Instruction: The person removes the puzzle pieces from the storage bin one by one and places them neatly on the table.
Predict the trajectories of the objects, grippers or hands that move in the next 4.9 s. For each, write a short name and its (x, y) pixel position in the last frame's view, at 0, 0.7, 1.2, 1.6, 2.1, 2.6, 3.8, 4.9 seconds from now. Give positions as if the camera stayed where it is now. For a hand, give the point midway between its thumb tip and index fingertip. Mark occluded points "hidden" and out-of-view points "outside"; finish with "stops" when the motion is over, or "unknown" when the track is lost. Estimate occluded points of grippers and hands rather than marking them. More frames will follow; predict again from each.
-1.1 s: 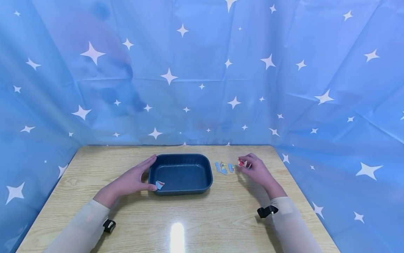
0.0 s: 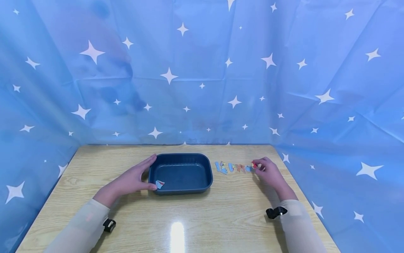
light blue puzzle piece with a red and white edge: (160, 184) (160, 184) (160, 184) (160, 184) (160, 184) (160, 184) (159, 183) (165, 174)
right hand: (259, 166) (259, 169) (259, 170) (257, 168) (232, 162) (196, 170) (162, 184) (168, 177)

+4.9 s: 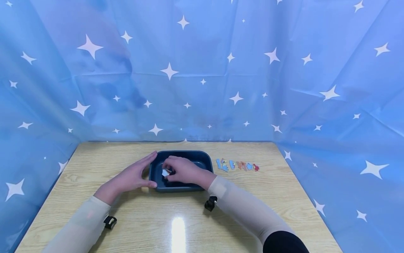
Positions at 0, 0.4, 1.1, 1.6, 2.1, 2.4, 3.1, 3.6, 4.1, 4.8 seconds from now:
light blue puzzle piece with a red and white edge: (166, 172) (174, 168) (190, 164) (201, 162) (213, 161) (220, 160) (239, 159) (248, 159) (257, 161) (264, 165)
right hand: (168, 174) (177, 169) (192, 166) (204, 163) (216, 162) (223, 161) (241, 159) (251, 160) (261, 161) (268, 165)

